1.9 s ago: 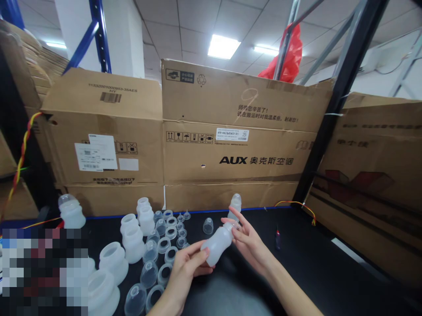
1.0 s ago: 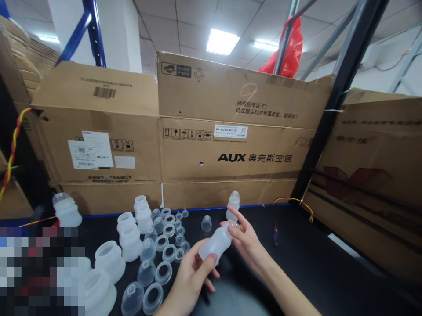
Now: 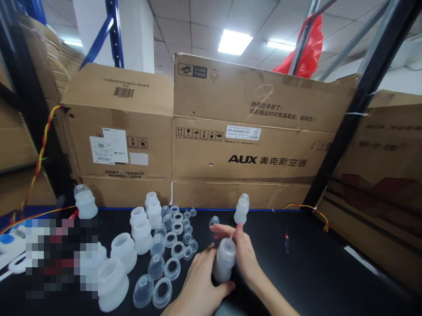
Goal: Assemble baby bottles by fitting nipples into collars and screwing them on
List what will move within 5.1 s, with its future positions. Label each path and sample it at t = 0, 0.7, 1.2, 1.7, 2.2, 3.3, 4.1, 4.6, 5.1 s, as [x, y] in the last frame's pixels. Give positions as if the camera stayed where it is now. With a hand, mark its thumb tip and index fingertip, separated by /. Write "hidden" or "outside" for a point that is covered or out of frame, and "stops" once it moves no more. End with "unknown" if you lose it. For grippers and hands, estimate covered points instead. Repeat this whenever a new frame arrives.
frosted baby bottle with nipple collar: [224, 261] [221, 257] [221, 255] [221, 256] [222, 257] [225, 260] [250, 214] [260, 213] [252, 212]
clear dome cap: [214, 223] [223, 216] [229, 215] [221, 224] [220, 227] [242, 244] [260, 205] [264, 202] [255, 200]
clear silicone nipple: [189, 253] [189, 253] [189, 253] [189, 253] [189, 253] [189, 253] hidden hidden [214, 259]
left hand: [229, 290]/[223, 250] [229, 282]/[220, 250] [228, 278]/[220, 255] [228, 275]/[223, 257] [229, 276]/[224, 259] [228, 270]/[227, 262] [211, 261]/[216, 244] [200, 254]/[211, 252] [209, 254]/[222, 255]
right hand: [240, 223]/[214, 228] [230, 221]/[221, 213] [224, 245]/[228, 215] [221, 248]/[217, 232] [219, 247]/[214, 236] [229, 230]/[231, 245] [241, 221]/[245, 211] [256, 220]/[262, 207] [251, 219]/[261, 205]

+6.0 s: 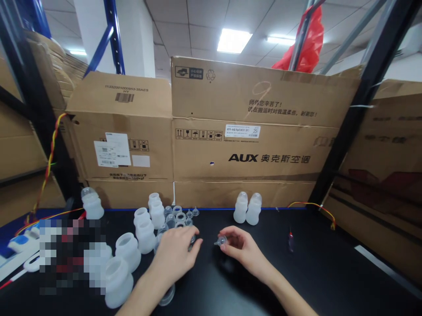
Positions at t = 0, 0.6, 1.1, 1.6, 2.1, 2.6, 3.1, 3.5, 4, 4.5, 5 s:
clear silicone nipple: [221, 241] [225, 247] [223, 254] [223, 248] [219, 249] [220, 251] [215, 254] [215, 255] [212, 252] [209, 253] [209, 256]
translucent collar ring: hidden hidden [187, 233] [207, 237] [216, 249] [218, 249] [215, 254] [215, 254] [211, 249] [210, 251] [210, 254]
left hand: [197, 240]/[198, 241] [182, 251]/[181, 254] [189, 235]/[189, 240] [205, 230]/[206, 233] [216, 241]/[220, 243] [222, 250]/[223, 246] [218, 246]/[220, 250] [219, 247]/[221, 250] [218, 251]/[216, 247] [213, 253]/[214, 251] [213, 254]/[214, 251]
right hand: [221, 249]/[221, 237] [217, 253]/[221, 244] [226, 253]/[217, 252] [220, 246]/[223, 244] [218, 247]/[219, 243] [217, 248]/[218, 246] [215, 248]/[215, 246] [216, 247]/[221, 246] [213, 248]/[212, 244] [212, 257]/[212, 243] [214, 260]/[211, 252]

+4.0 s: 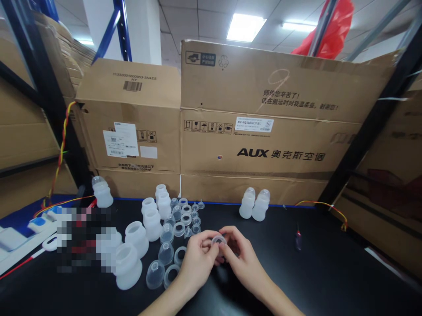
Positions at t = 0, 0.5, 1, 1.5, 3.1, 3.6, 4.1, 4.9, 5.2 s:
clear silicone nipple: [219, 244] [216, 245] [217, 248] [218, 240] [228, 224] [227, 226] [229, 222] [231, 222] [230, 227]
translucent collar ring: [218, 241] [216, 244] [217, 246] [218, 238] [227, 231] [225, 232] [228, 229] [229, 229] [229, 233]
frosted baby bottle body: [128, 266] [128, 266] [128, 266] [128, 266] [128, 266] [174, 266] [218, 266] [226, 252] [226, 253]
right hand: [220, 240]/[218, 237] [219, 249]/[218, 236] [221, 252]/[218, 244] [221, 241]/[220, 239] [230, 233]/[230, 216] [226, 237]/[227, 219] [230, 234]/[227, 222] [234, 237]/[227, 222] [238, 242]/[227, 225]

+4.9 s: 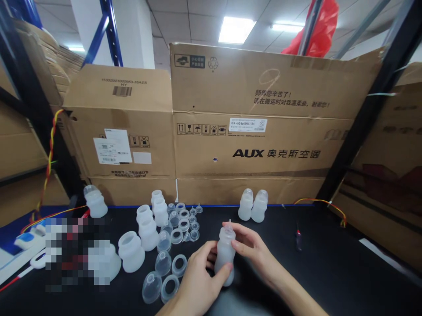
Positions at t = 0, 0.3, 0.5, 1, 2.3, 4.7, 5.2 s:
clear silicone nipple: [229, 226] [228, 232] [226, 228] [228, 228] [237, 231] hidden hidden

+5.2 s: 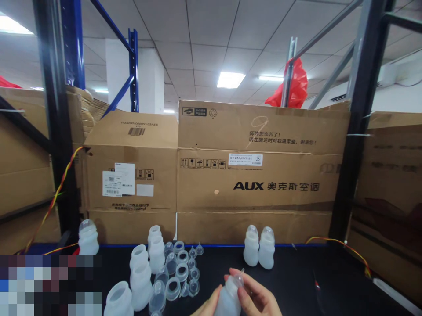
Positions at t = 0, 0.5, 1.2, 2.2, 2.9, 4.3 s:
clear silicone nipple: hidden [235, 276] [230, 276] [209, 292] [200, 290] [240, 265]
translucent collar ring: hidden [234, 282] [229, 284] [214, 295] [209, 296] [238, 276]
frosted baby bottle body: hidden [232, 303] [228, 304] [229, 311] [231, 309] [232, 302]
clear dome cap: hidden hidden hidden [195, 281] [201, 291] [240, 268]

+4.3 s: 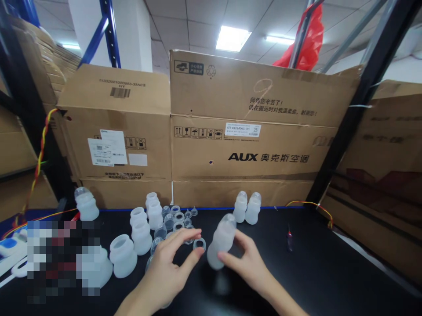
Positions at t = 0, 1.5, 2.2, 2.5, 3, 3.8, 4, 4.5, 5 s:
clear silicone nipple: [230, 220] [273, 201] stops
translucent collar ring: [228, 228] [271, 206] stops
frosted baby bottle body: [221, 246] [268, 214] stops
clear dome cap: [229, 222] [272, 201] stops
translucent collar ring: [199, 246] [200, 245] [216, 237] [214, 243] [210, 255] stops
clear silicone nipple: hidden hidden [192, 237] [205, 250] [207, 253] [208, 258] stops
left hand: [200, 249]/[202, 236] [186, 257]/[195, 239] [188, 237]/[195, 233] [202, 250]/[204, 248] [209, 253]/[204, 258] [211, 253]/[210, 257] [211, 252]/[210, 259] [213, 253]/[205, 266] [209, 250]/[203, 261]
right hand: [220, 255]/[220, 234] [203, 268]/[196, 248] [222, 233]/[218, 234] [221, 235]/[211, 237] [215, 246]/[206, 250] [212, 253]/[203, 247] [212, 253]/[205, 247] [210, 253]/[208, 255] [209, 257]/[204, 248]

